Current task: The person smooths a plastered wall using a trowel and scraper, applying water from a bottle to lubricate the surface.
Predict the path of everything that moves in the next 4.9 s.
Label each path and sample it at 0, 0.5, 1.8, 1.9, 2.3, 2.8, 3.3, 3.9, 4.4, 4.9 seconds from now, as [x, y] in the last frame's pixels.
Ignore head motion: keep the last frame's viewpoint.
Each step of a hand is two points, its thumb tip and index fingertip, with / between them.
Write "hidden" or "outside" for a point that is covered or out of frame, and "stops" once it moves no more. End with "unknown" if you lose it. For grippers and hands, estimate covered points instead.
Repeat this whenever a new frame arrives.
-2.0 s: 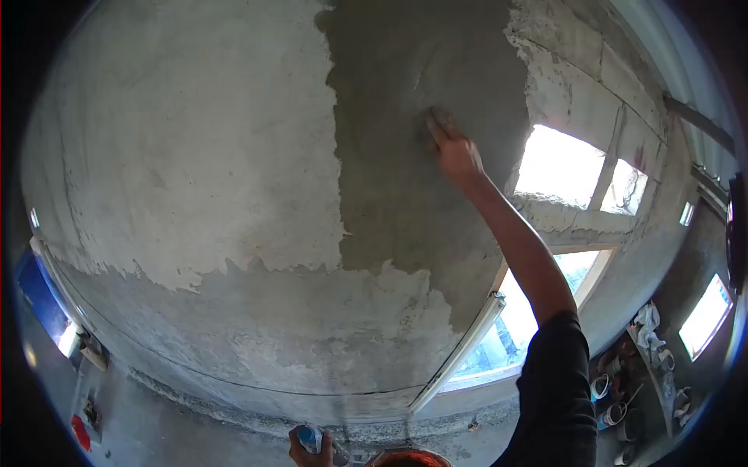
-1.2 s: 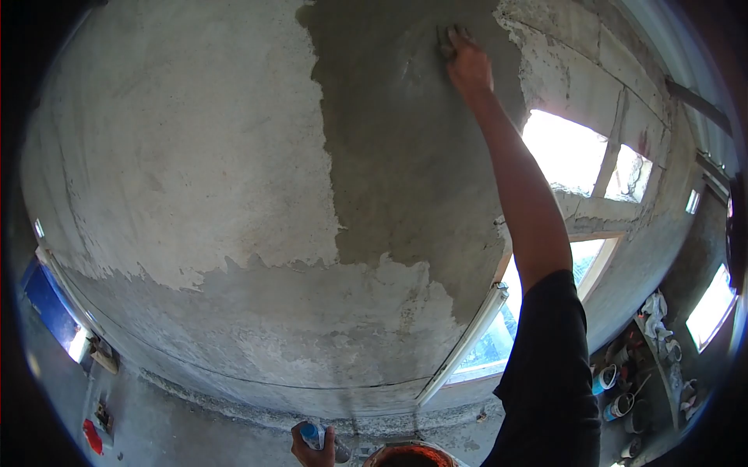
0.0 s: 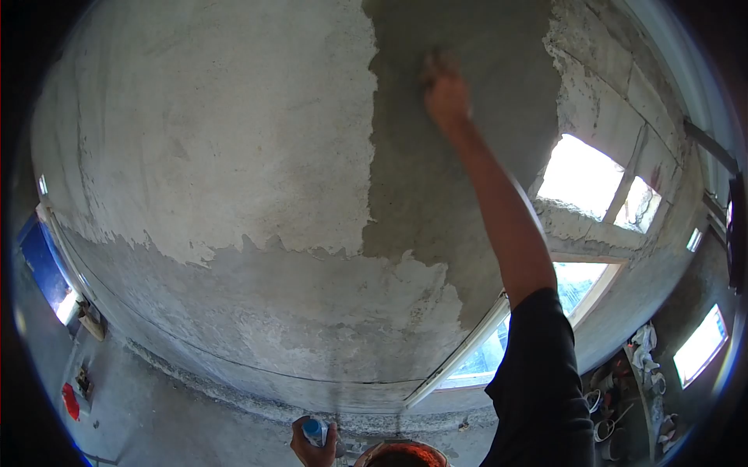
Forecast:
small gray plaster smoothing pad: [435, 69] [459, 58] [422, 173] [444, 135] [442, 142] [451, 120] [440, 108] [367, 162] [379, 167] [395, 178]
left hand: [333, 427]/[310, 418] [335, 430]/[312, 422] [345, 432]/[322, 427] [344, 434]/[320, 428] [343, 435]/[321, 430] [341, 438]/[316, 432] [342, 437]/[319, 432] stops
right hand: [429, 83]/[425, 59] [458, 67]/[451, 42] [416, 179]/[410, 151] [432, 149]/[436, 119] [434, 158]/[435, 125] [433, 136]/[444, 107] [427, 120]/[436, 93] [386, 176]/[376, 148] [393, 183]/[382, 154] [399, 192]/[393, 160]

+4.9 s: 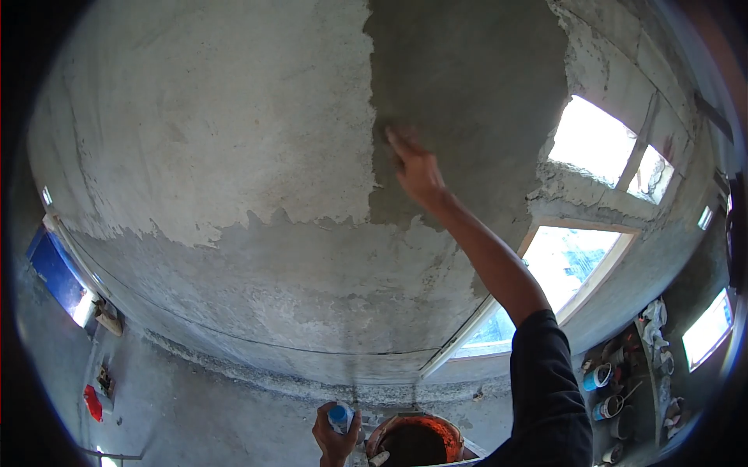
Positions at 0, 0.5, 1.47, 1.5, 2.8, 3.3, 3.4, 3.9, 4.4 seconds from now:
clear plastic water bottle with blue cap: [342, 419] [344, 420] [382, 446] [383, 450] [402, 442] [416, 416] [417, 410] [367, 426] [346, 423]
small gray plaster smoothing pad: [399, 141] [421, 126] [425, 412] [428, 412] [442, 411] [475, 403] [490, 400] [517, 415] [499, 387]
left hand: [358, 413]/[336, 406] [361, 414]/[338, 407] [427, 435]/[404, 416] [429, 436]/[407, 418] [443, 419]/[430, 432] [428, 394]/[419, 386] [431, 401]/[419, 387] [376, 422]/[359, 408] [347, 416]/[327, 409]
right hand: [404, 156]/[396, 122] [418, 142]/[411, 112] [426, 411]/[420, 410] [428, 412]/[422, 411] [442, 408]/[435, 404] [479, 397]/[472, 390] [494, 393]/[487, 388] [523, 411]/[517, 405] [503, 383]/[499, 376]

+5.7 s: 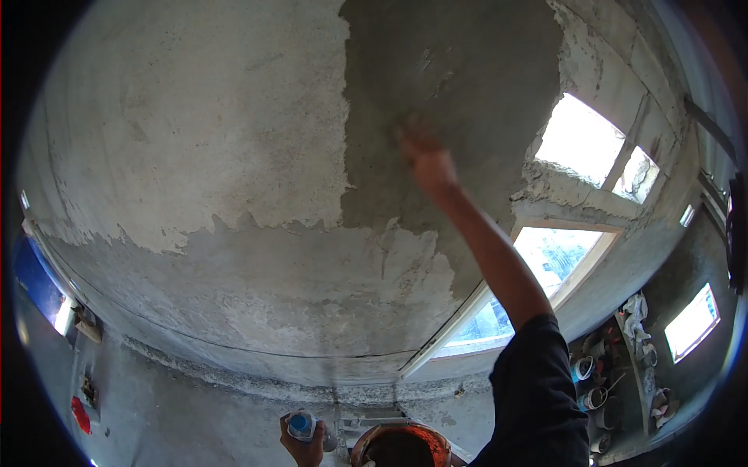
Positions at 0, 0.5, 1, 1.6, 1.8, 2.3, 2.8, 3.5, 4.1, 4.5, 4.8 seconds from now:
clear plastic water bottle with blue cap: [309, 430] [316, 433] [319, 432] [312, 436] [307, 438] [313, 434] [317, 439] [322, 438] [321, 441] [325, 438] [331, 436]
small gray plaster smoothing pad: [411, 132] [419, 141] [392, 152] [405, 115] [400, 175] [381, 134] [407, 130] [446, 100] [434, 103] [485, 94] [472, 115]
left hand: [319, 422]/[301, 415] [331, 427]/[309, 420] [334, 426]/[314, 419] [326, 427]/[305, 421] [319, 431]/[300, 425] [325, 428]/[303, 422] [329, 432]/[309, 424] [337, 431]/[315, 423] [337, 435]/[316, 426] [343, 433]/[320, 425] [344, 430]/[328, 420]
right hand: [411, 151]/[398, 125] [419, 164]/[406, 131] [389, 173]/[373, 144] [392, 137]/[390, 105] [406, 198]/[393, 171] [382, 154]/[381, 118] [396, 153]/[401, 114] [414, 118]/[425, 84] [421, 122]/[421, 87] [476, 111]/[489, 81] [466, 137]/[474, 101]

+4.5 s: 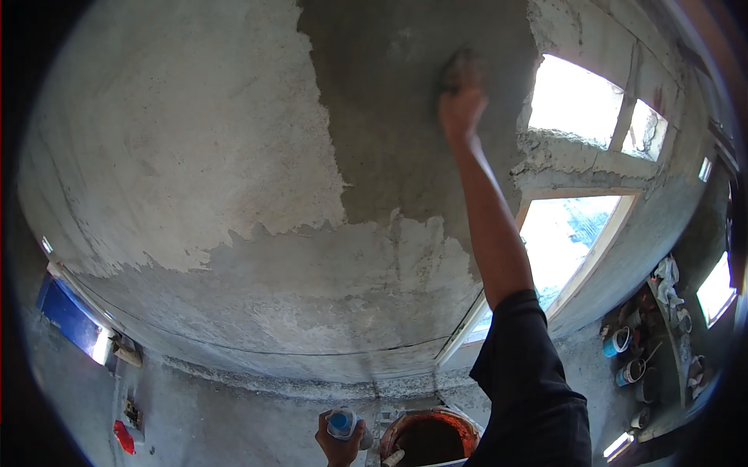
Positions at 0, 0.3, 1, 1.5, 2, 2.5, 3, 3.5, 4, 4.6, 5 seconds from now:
small gray plaster smoothing pad: [458, 72] [447, 96] [475, 57] [448, 92] [404, 134] [449, 161] [492, 55] [484, 55] [483, 72] [483, 82] [484, 85]
left hand: [362, 422]/[341, 415] [364, 419]/[347, 409] [370, 420]/[350, 410] [371, 422]/[352, 412] [372, 423]/[355, 413] [373, 424]/[354, 418] [367, 423]/[351, 414] [371, 422]/[353, 413] [374, 422]/[355, 413] stops
right hand: [453, 91]/[459, 58] [445, 119]/[446, 82] [469, 72]/[477, 42] [449, 106]/[450, 73] [403, 142]/[395, 120] [447, 154]/[443, 149] [494, 64]/[494, 39] [467, 73]/[473, 43] [468, 94]/[472, 58] [483, 95]/[484, 60] [478, 101]/[482, 68]

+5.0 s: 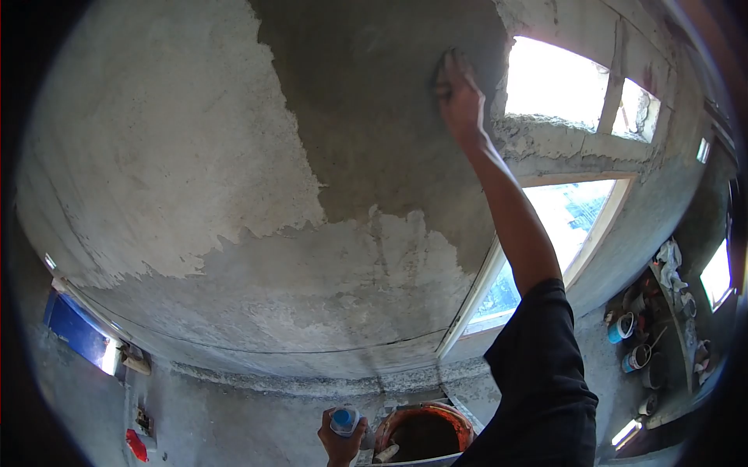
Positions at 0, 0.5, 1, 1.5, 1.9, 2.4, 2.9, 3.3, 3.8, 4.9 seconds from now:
clear plastic water bottle with blue cap: [346, 424] [345, 425] [347, 424] [348, 425] [346, 425] [346, 427] [351, 427] [384, 438] [385, 436] [370, 415]
small gray plaster smoothing pad: [450, 74] [438, 87] [434, 93] [458, 87] [467, 81] [449, 71] [406, 337] [432, 408] [447, 405] [523, 206]
left hand: [363, 419]/[345, 413] [362, 419]/[343, 413] [363, 421]/[345, 413] [363, 420]/[345, 413] [364, 420]/[345, 413] [362, 422]/[345, 416] [368, 422]/[349, 414] [426, 431]/[400, 411] [438, 430]/[403, 416] [383, 409]/[372, 402]
right hand: [446, 92]/[445, 57] [444, 96]/[444, 63] [426, 106]/[427, 78] [454, 106]/[443, 76] [455, 94]/[463, 61] [437, 82]/[446, 49] [405, 335]/[393, 330] [432, 403]/[428, 397] [450, 401]/[442, 397] [528, 192]/[520, 184]

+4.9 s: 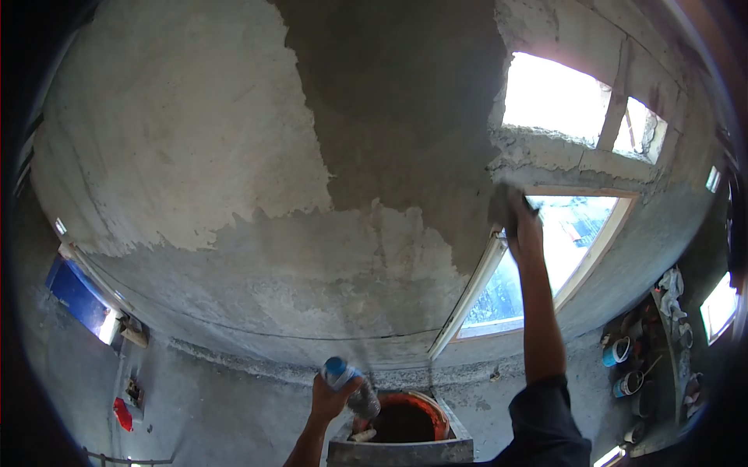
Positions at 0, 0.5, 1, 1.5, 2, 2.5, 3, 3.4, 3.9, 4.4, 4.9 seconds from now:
clear plastic water bottle with blue cap: [349, 386] [311, 384] [314, 380] [312, 384] [309, 383] [314, 387] [317, 387] [318, 389] [312, 391] stops
small gray plaster smoothing pad: [508, 208] [463, 43] [443, 46] [432, 48] [486, 39] [471, 92] [435, 140] [405, 122] [370, 110] [363, 108] [377, 89]
left hand: [361, 382]/[353, 375] [318, 376]/[307, 370] [321, 372]/[311, 367] [321, 377]/[311, 369] [320, 378]/[311, 370] [322, 380]/[312, 374] [326, 380]/[316, 375] [327, 382]/[316, 377] [323, 385]/[310, 379] stops
right hand: [512, 195]/[508, 189] [456, 49]/[455, 29] [444, 53]/[442, 29] [434, 56]/[434, 34] [475, 35]/[487, 21] [473, 106]/[475, 81] [438, 149]/[431, 121] [406, 134]/[394, 111] [369, 127]/[354, 100] [365, 119]/[348, 97] [377, 109]/[363, 84]

